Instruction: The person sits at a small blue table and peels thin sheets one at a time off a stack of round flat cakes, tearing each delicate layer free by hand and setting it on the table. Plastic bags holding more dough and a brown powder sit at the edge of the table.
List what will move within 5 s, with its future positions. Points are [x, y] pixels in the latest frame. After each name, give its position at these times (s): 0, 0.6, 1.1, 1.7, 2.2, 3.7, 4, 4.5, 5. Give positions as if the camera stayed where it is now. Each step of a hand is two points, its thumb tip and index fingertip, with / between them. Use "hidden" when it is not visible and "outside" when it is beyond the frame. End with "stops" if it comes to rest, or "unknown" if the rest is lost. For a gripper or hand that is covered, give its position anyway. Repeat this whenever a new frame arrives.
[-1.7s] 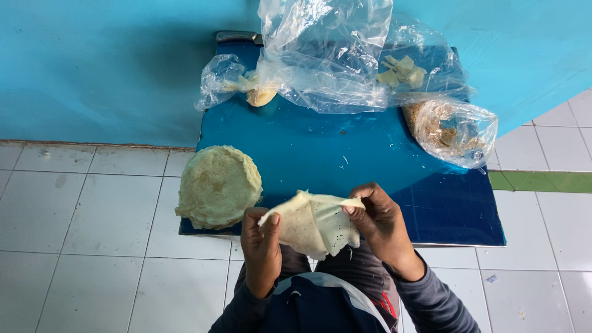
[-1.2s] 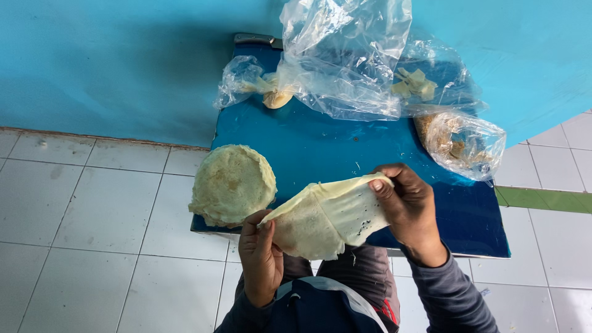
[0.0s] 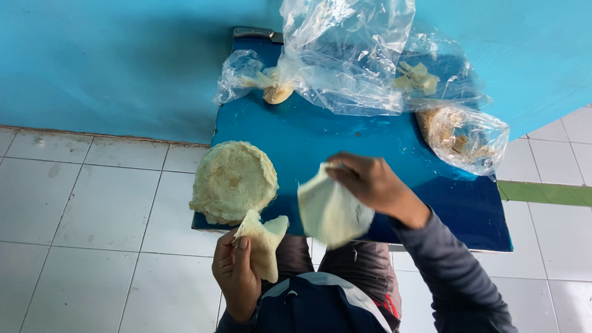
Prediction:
thin round perforated pastry sheet: [333, 209] [357, 167] stops
thin round pale pastry sheet: [263, 242] [296, 220] [311, 204] [315, 211] [327, 219] [321, 226] stops
thin round ragged pastry sheet: [261, 242] [294, 220] [309, 204] [312, 212] [325, 219] [319, 226] stops
left hand: [241, 240]/[244, 230] [272, 219]/[272, 196] [287, 214]/[296, 193] [291, 214]/[298, 207] [321, 242]/[315, 221] [316, 235]/[317, 231] [317, 239]/[315, 232] [313, 233]/[308, 220] [320, 236]/[316, 227]
right hand: [334, 176]/[330, 169] [370, 165]/[377, 141] [322, 232]/[326, 218] [324, 242]/[323, 236] [339, 205]/[328, 201] [330, 233]/[334, 228] [327, 232]/[337, 222] [334, 226]/[340, 220] [331, 226]/[336, 215]

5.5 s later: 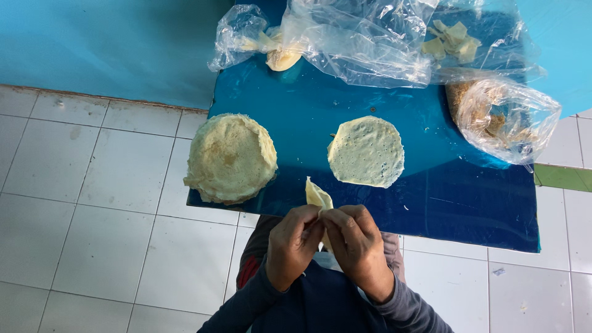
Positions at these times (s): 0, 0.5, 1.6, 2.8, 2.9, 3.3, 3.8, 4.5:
thin round pale pastry sheet: [322, 203] [325, 219] [334, 214] [341, 199] [341, 189] stops
thin round ragged pastry sheet: [318, 202] [320, 217] [329, 216] [334, 198] [333, 191] [330, 193] [333, 193] [323, 185]
left hand: [323, 222]/[319, 210] [319, 224]/[315, 219] [329, 199]/[322, 186] [324, 175]/[325, 171] [318, 171]/[318, 169] [329, 188]/[323, 168] [320, 185]/[324, 169] [319, 183]/[311, 178]
right hand: [327, 221]/[329, 210] [330, 221]/[333, 210] [333, 197]/[341, 186] [351, 179]/[352, 173] [356, 175]/[358, 170] [333, 190]/[348, 170] [347, 179]/[355, 171] [343, 189]/[346, 174]

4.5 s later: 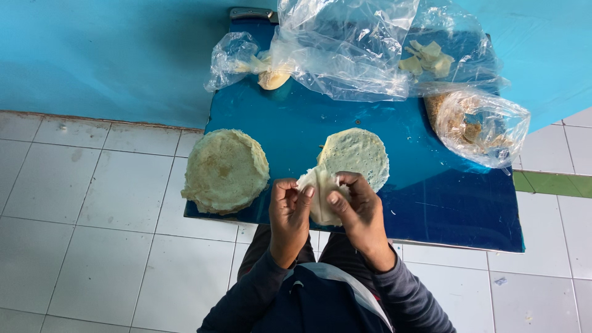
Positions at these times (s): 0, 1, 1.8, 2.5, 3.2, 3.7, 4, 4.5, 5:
thin round pale pastry sheet: [328, 196] [339, 198] [331, 215] [342, 199] [338, 208] [333, 210] stops
thin round ragged pastry sheet: [314, 193] [314, 199] [309, 210] [316, 197] [319, 209] [318, 212] stops
left hand: [310, 191]/[303, 187] [296, 188]/[294, 190] [304, 192]/[301, 190] [295, 198]/[296, 182] [327, 206]/[322, 196] [319, 205]/[317, 198] [320, 217]/[320, 198] [321, 207]/[314, 199] [311, 204]/[310, 198]
right hand: [332, 196]/[335, 182] [356, 187]/[360, 184] [329, 203]/[335, 193] [352, 195]/[352, 188] [336, 219]/[343, 200] [342, 205]/[344, 196] [341, 203]/[335, 204] [336, 210]/[331, 206] [351, 200]/[340, 199]

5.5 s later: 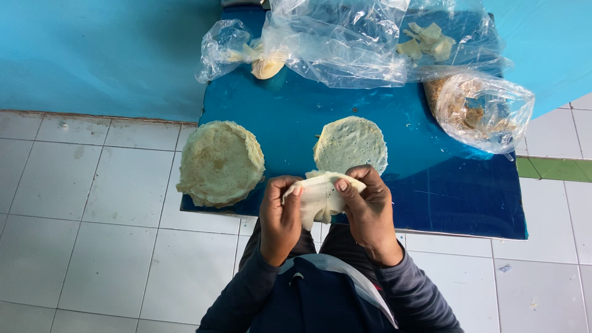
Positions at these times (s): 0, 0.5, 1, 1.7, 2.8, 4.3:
thin round pale pastry sheet: [333, 193] [343, 184] [339, 192] [334, 193] [399, 167] [328, 172]
thin round ragged pastry sheet: [310, 197] [302, 190] [315, 202] [313, 199] [266, 208] [269, 206]
left hand: [298, 188]/[298, 185] [279, 182]/[285, 180] [313, 189]/[315, 188] [308, 188]/[305, 185] [256, 183]/[257, 182] [260, 184]/[263, 184]
right hand: [343, 184]/[345, 181] [357, 176]/[357, 173] [341, 193]/[342, 188] [347, 182]/[346, 178] [405, 162]/[403, 154] [327, 149]/[322, 142]

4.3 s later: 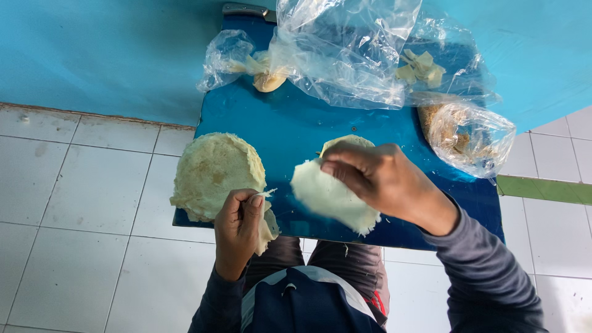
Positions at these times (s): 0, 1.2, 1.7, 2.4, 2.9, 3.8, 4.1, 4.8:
thin round pale pastry sheet: [333, 194] [349, 166] [350, 163] [352, 164] [352, 164] hidden hidden hidden
thin round ragged pastry sheet: [266, 222] [272, 219] [273, 221] [280, 222] [341, 195] [351, 168] stops
left hand: [259, 200]/[260, 200] [270, 201]/[271, 202] [272, 201]/[273, 200] [285, 201]/[288, 202] [342, 184]/[337, 176] [330, 193]/[330, 186] [327, 199]/[325, 181] [186, 175]/[181, 165]
right hand: [333, 172]/[328, 165] [365, 176]/[369, 160] [348, 194]/[352, 189] [339, 209]/[341, 187] [365, 197]/[360, 190] [367, 204]/[360, 189] [355, 201]/[358, 181] [248, 167]/[245, 143]

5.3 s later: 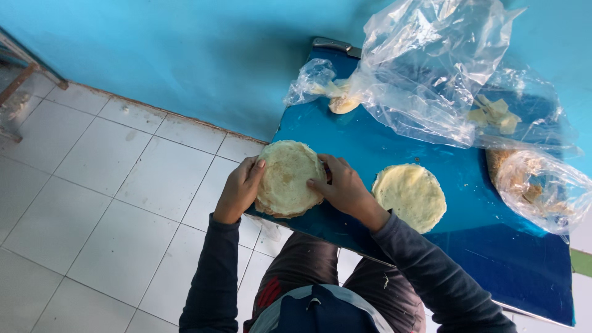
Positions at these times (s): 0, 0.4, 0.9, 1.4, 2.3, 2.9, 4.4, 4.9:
stack of round flat cakes: [288, 179] [295, 189] [322, 207] [299, 187] [328, 203] [332, 206] [313, 205] [297, 199]
thin round yellowish pastry sheet: hidden hidden hidden hidden [342, 207] [344, 211] [340, 210] [350, 187]
left hand: [265, 159]/[265, 158] [285, 191]/[266, 165] [275, 223]/[292, 177] [276, 191]/[282, 191] [327, 232]/[310, 211] [330, 238]/[314, 216] [298, 224]/[286, 205] [272, 205]/[271, 193]
right hand: [310, 182]/[318, 156] [310, 184]/[317, 154] [333, 196]/[322, 169] [296, 185]/[292, 156] [335, 241]/[339, 235] [344, 238]/[338, 236] [357, 199]/[354, 199] [378, 168]/[377, 171]

